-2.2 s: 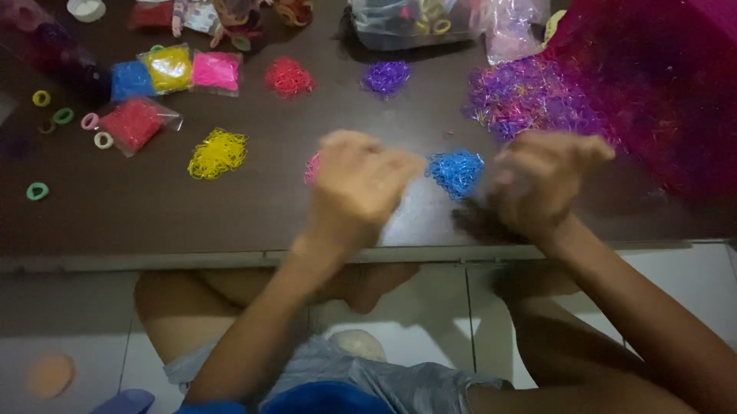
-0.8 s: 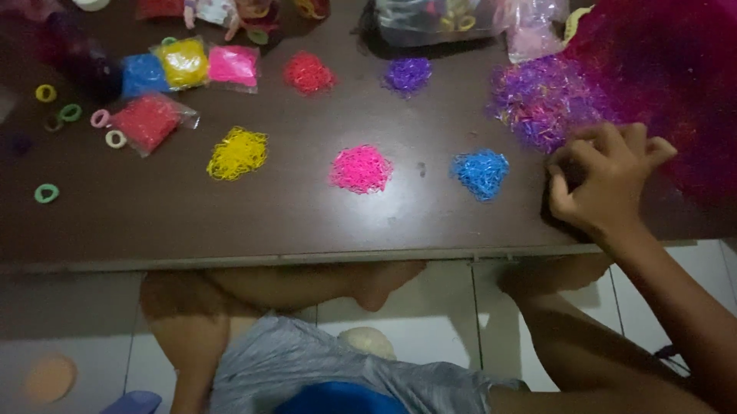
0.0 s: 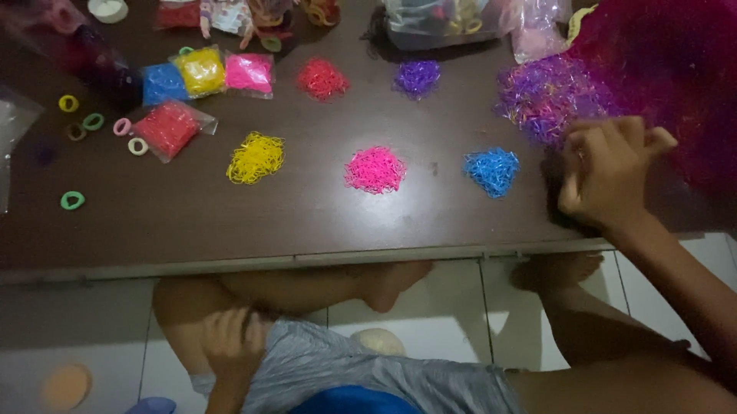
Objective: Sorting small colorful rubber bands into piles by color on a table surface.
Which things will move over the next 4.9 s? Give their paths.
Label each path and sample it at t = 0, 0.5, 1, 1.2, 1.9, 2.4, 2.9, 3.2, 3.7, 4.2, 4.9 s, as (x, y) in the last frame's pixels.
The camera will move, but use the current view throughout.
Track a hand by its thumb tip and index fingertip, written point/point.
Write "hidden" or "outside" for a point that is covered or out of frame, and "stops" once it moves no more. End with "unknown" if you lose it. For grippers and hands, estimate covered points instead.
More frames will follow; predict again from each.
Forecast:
left hand: (253, 315)/(248, 311) (453, 224)/(459, 213) (268, 142)/(266, 136) (254, 153)/(252, 139) (288, 152)/(279, 123) (310, 156)/(308, 131) (441, 185)/(436, 186) (340, 95)/(345, 72) (391, 52)/(393, 42) (432, 87)/(444, 74) (435, 97)/(445, 87)
right hand: (577, 160)/(567, 155) (462, 212)/(453, 224) (519, 118)/(517, 115) (519, 124)/(518, 116) (488, 125)/(491, 118) (483, 133)/(486, 128) (445, 186)/(441, 184) (491, 153)/(489, 138) (544, 97)/(539, 89) (512, 97)/(507, 89) (511, 112)/(502, 102)

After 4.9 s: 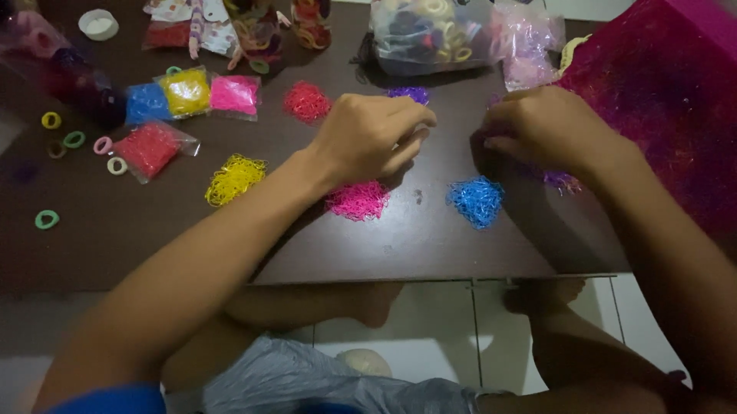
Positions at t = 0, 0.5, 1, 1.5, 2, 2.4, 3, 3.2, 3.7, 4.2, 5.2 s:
small purple rubber band: hidden (483, 135) (459, 136) hidden hidden hidden hidden hidden hidden hidden hidden
left hand: (417, 130)/(426, 121) (416, 133)/(424, 130) (441, 148)/(439, 129) (413, 102)/(410, 96) (393, 99)/(393, 95) (396, 102)/(396, 84) stops
right hand: (495, 143)/(487, 132) (501, 134)/(491, 130) (465, 140)/(466, 131) (486, 106)/(483, 103) (499, 121)/(494, 110) (549, 119)/(541, 113) (548, 114)/(542, 100) (533, 119)/(536, 106) (534, 114)/(538, 103) (533, 103)/(534, 103) (488, 136)/(479, 124)

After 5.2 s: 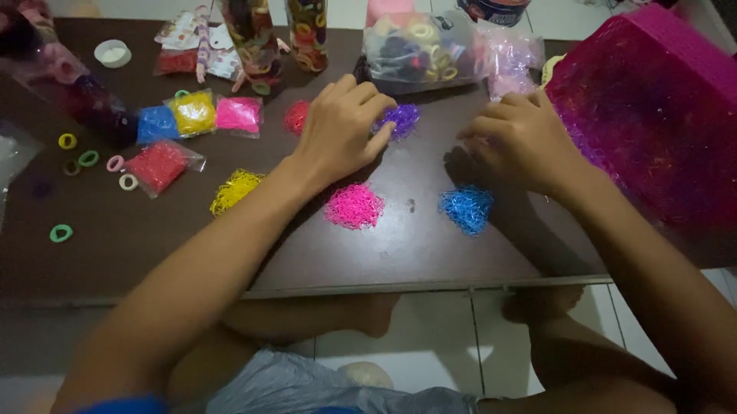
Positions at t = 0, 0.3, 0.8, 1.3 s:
right hand: (475, 147)/(467, 136) (450, 164)/(453, 156) (502, 161)/(497, 157) (523, 153)/(525, 146)

